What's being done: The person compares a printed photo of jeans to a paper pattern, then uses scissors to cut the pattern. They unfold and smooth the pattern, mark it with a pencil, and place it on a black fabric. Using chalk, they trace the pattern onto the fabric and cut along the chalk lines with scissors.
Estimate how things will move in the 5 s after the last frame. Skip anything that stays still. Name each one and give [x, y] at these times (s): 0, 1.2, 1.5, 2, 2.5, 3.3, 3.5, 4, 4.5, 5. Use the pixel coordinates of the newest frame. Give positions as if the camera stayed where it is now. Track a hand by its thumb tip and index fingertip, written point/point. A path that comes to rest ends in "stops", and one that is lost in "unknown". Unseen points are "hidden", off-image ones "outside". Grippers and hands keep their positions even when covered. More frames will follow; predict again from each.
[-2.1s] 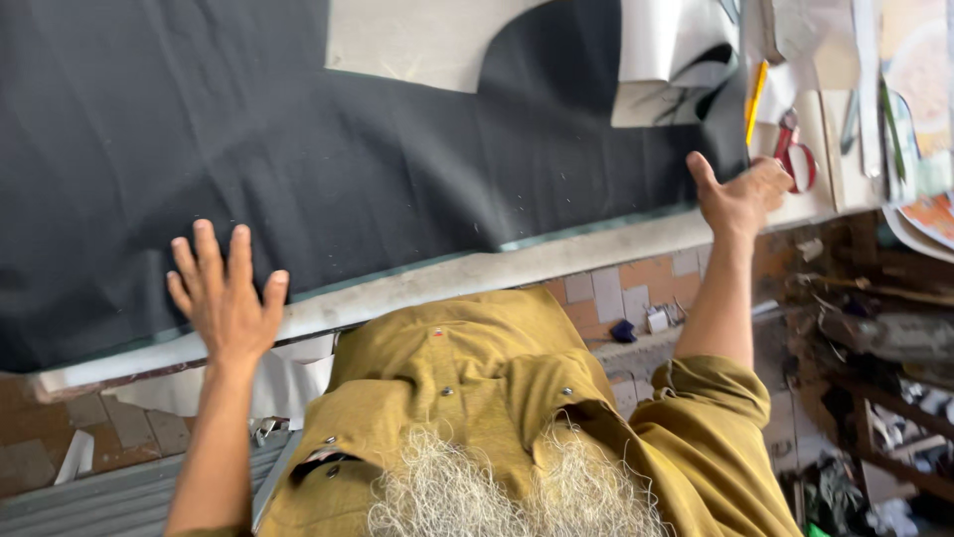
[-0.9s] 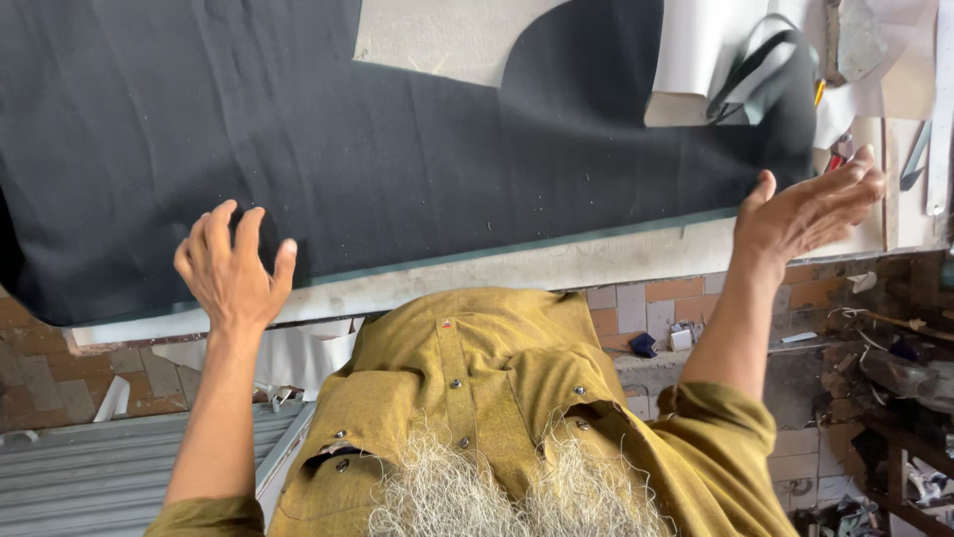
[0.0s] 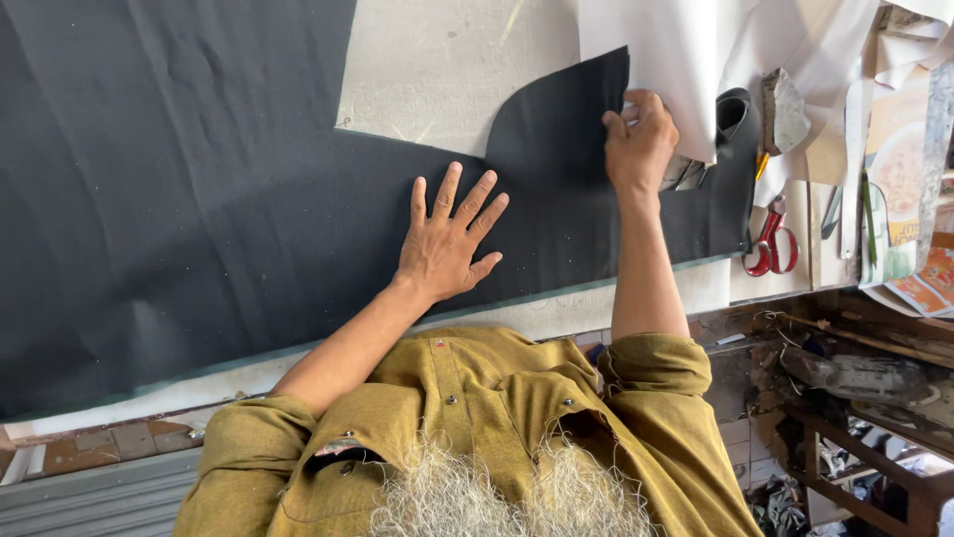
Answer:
black fabric sheet: [328, 224] [328, 218] [326, 219] [329, 223] [330, 224] [321, 210] [316, 208] [318, 202] [320, 186] [320, 186]
left hand: [498, 257]/[505, 195] [473, 193]/[462, 146] [475, 189]/[468, 160] [476, 182]/[472, 166] [477, 179]/[476, 178] [472, 170]/[466, 162] [473, 157]/[467, 158] [485, 154]/[479, 145] [209, 215]/[151, 171] [358, 235]/[309, 188]
right hand: [611, 116]/[633, 99] [594, 160]/[609, 158] [621, 124]/[632, 155] [610, 149]/[631, 118] [619, 142]/[629, 133] [626, 200]/[629, 197] [625, 202]/[638, 188] [506, 186]/[514, 144] [551, 224]/[579, 179] [575, 222]/[597, 187]

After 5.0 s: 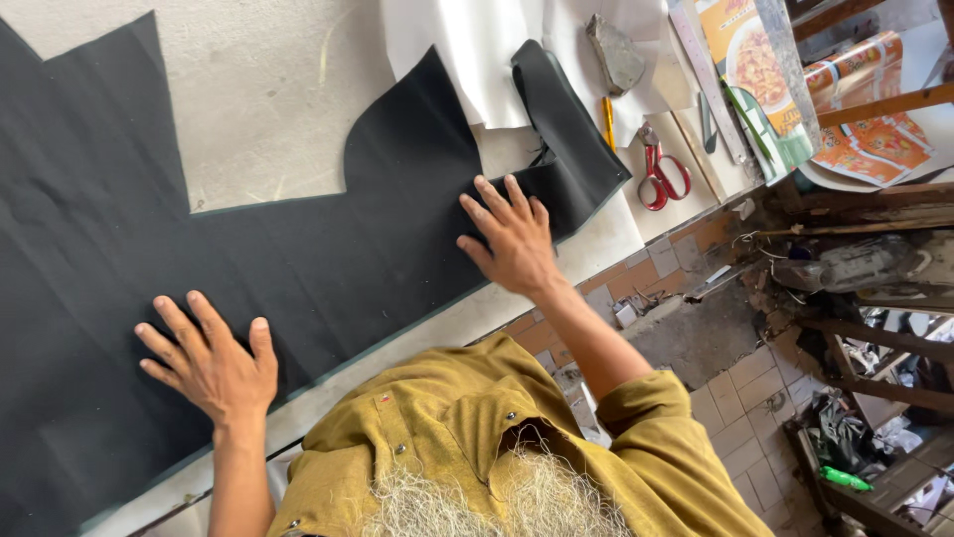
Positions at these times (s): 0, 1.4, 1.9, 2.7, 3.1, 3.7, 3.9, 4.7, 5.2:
white oval paper pattern: hidden hidden outside [315, 244] [276, 312] [338, 275] [355, 265] [349, 267] [345, 271]
left hand: [260, 322]/[198, 295] [307, 313]/[246, 287] [310, 304]/[244, 275] [265, 352]/[259, 258] [210, 349]/[177, 342] [278, 319]/[236, 313] [292, 309]/[252, 302] [400, 283]/[386, 231] [396, 291]/[380, 237]
right hand: [467, 235]/[473, 197] outside outside [369, 179]/[354, 131] [392, 275]/[400, 255] [447, 245]/[467, 220] [463, 241]/[484, 216] [457, 246]/[480, 221] [450, 253]/[474, 232]

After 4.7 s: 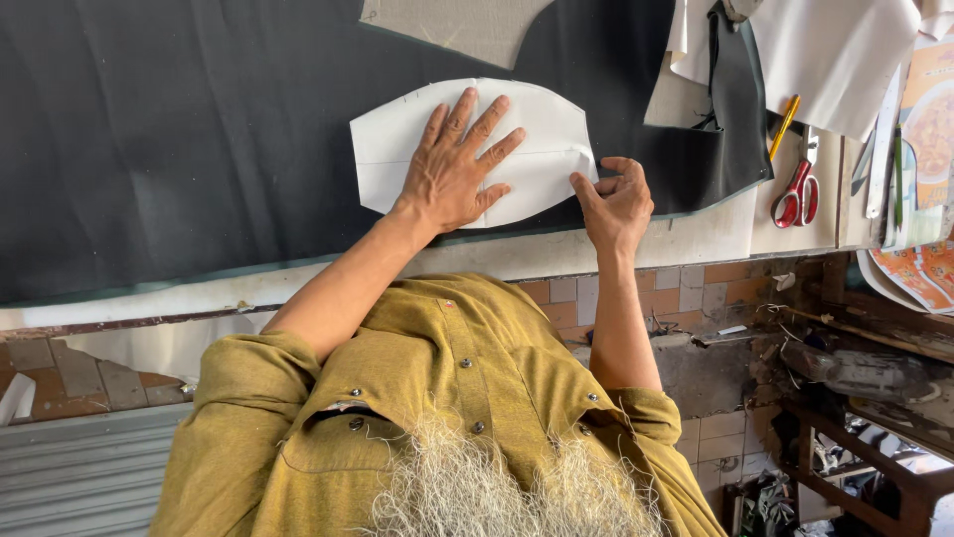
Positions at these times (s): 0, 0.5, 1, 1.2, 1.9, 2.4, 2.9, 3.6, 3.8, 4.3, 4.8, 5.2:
black fabric sheet: [328, 112] [328, 112] [328, 112] [328, 112] [328, 112] [328, 112] [328, 112] [328, 112] [390, 74] [328, 114] stops
large white sheet: [812, 52] [812, 52] [812, 52] [812, 52] [812, 52] [812, 52] [812, 52] [812, 52] [812, 52] [802, 31] [798, 49] [795, 38]
left hand: [510, 190]/[523, 132] [501, 198]/[510, 138] [491, 182]/[506, 139] [481, 174]/[493, 127] [441, 182]/[443, 128] [499, 181]/[496, 128] [490, 186]/[478, 130] [496, 195]/[486, 130] [494, 197]/[485, 133] [493, 196]/[482, 133] [487, 196]/[479, 135] [489, 195]/[473, 136]
right hand: [575, 179]/[607, 165] [566, 183]/[595, 173] [501, 188]/[517, 146] [473, 198]/[490, 144] [488, 200]/[524, 141] [492, 210]/[516, 148] [736, 146]/[755, 130] [695, 154]/[714, 145] [698, 163]/[710, 134] [861, 49]/[847, 47] [798, 69]/[796, 63] [764, 141]/[763, 132]

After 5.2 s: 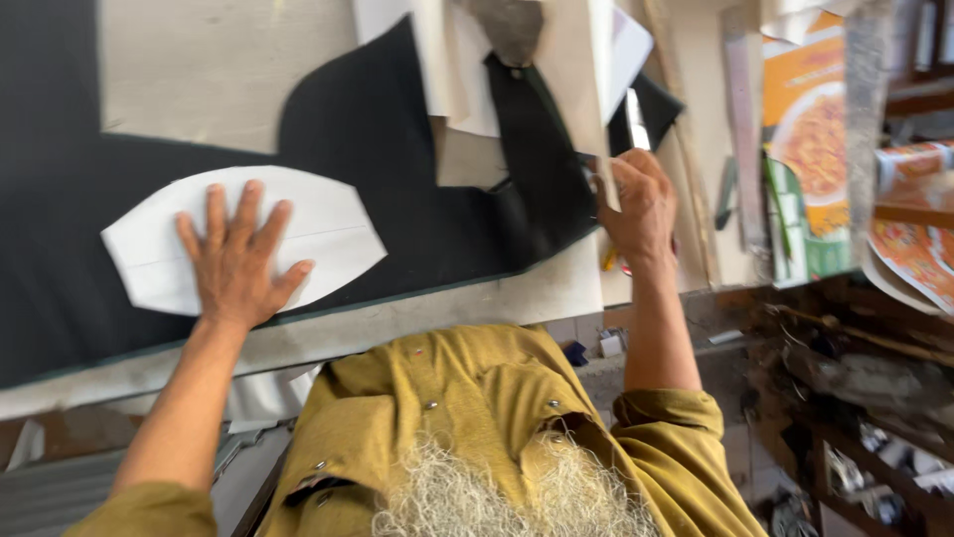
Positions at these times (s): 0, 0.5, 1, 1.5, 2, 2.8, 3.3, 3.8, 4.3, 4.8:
pale tailor's chalk: hidden hidden hidden hidden [628, 169] [386, 195] [391, 185] [403, 210] [371, 186] [354, 182]
large white sheet: [566, 75] [575, 9] [569, 17] stops
left hand: [311, 263]/[287, 204] [316, 256]/[293, 198] [319, 254]/[294, 196] [320, 255]/[294, 197] [322, 255]/[298, 195] [330, 260]/[318, 200] [347, 268]/[386, 216] [357, 268]/[394, 223] stops
right hand: [606, 175]/[600, 167] [601, 142]/[568, 134] [613, 146]/[565, 131] [606, 138]/[599, 146] [644, 169]/[633, 162] [386, 196]/[390, 191] [389, 188]/[397, 172] [408, 217]/[412, 203] [383, 196]/[377, 178] [368, 186]/[359, 174]

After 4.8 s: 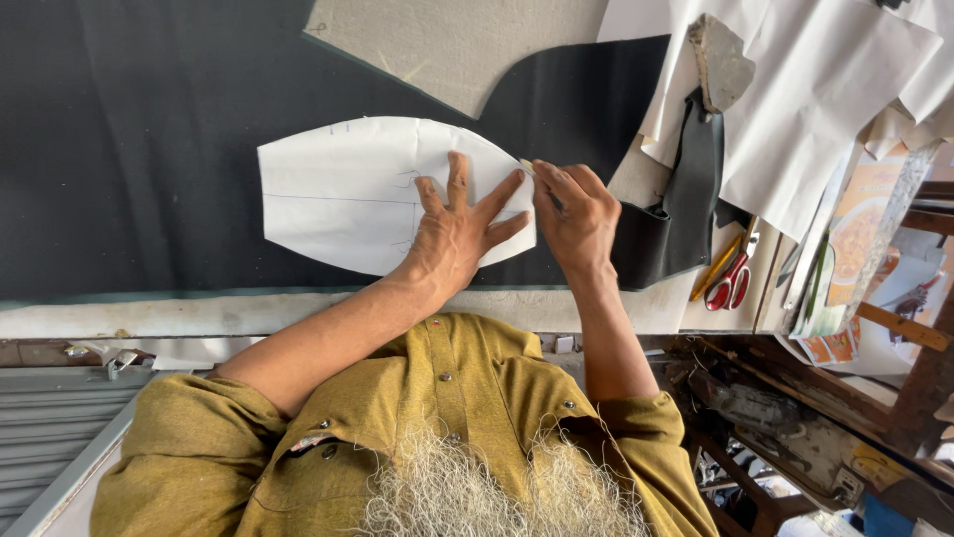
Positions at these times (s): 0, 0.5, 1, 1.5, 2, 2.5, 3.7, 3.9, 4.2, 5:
pale tailor's chalk: [528, 167] [521, 159] [473, 134] [521, 123] [493, 131] [461, 118] [415, 104] [385, 104] [406, 89] [355, 102]
left hand: [476, 251]/[526, 212] [472, 255]/[525, 211] [466, 267]/[531, 215] [471, 239]/[513, 200] [447, 220]/[459, 172] [452, 220]/[462, 168] [461, 217]/[468, 163] [463, 219]/[468, 166] [461, 216]/[469, 162] [460, 215]/[467, 157]
right hand: [539, 175]/[540, 162] [530, 167]/[532, 151] [486, 141]/[483, 125] [526, 128]/[532, 125] [501, 140]/[501, 131] [471, 126]/[464, 114] [428, 109]/[424, 95] [400, 108]/[393, 95] [415, 94]/[410, 80] [371, 102]/[360, 88]

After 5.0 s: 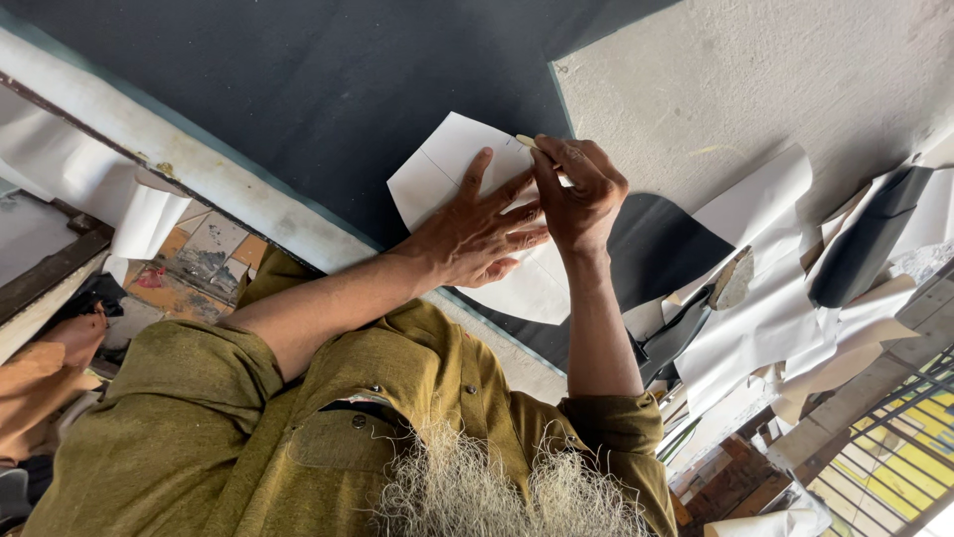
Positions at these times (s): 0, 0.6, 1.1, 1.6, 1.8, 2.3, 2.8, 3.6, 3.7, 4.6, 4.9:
pale tailor's chalk: [526, 142] [451, 109] [483, 116] [478, 117] [577, 189] [569, 205] [398, 167] [444, 131] [458, 107] [511, 245] [513, 247]
left hand: [516, 269]/[552, 231] [516, 266]/[539, 227] [517, 266]/[549, 229] [515, 265]/[551, 229] [516, 268]/[554, 226] [493, 237]/[520, 188] [494, 236]/[486, 207] [495, 243]/[523, 195] [496, 242]/[526, 192] [432, 177]/[497, 182] [419, 180]/[509, 197]
right hand: [537, 151]/[541, 138] [466, 122]/[467, 106] [494, 124]/[496, 110] [495, 122]/[494, 118] [570, 188]/[577, 191] [567, 206]/[574, 208] [404, 161]/[394, 153] [447, 114]/[444, 109] [475, 88]/[467, 90] [512, 245]/[519, 243] [511, 246]/[523, 246]

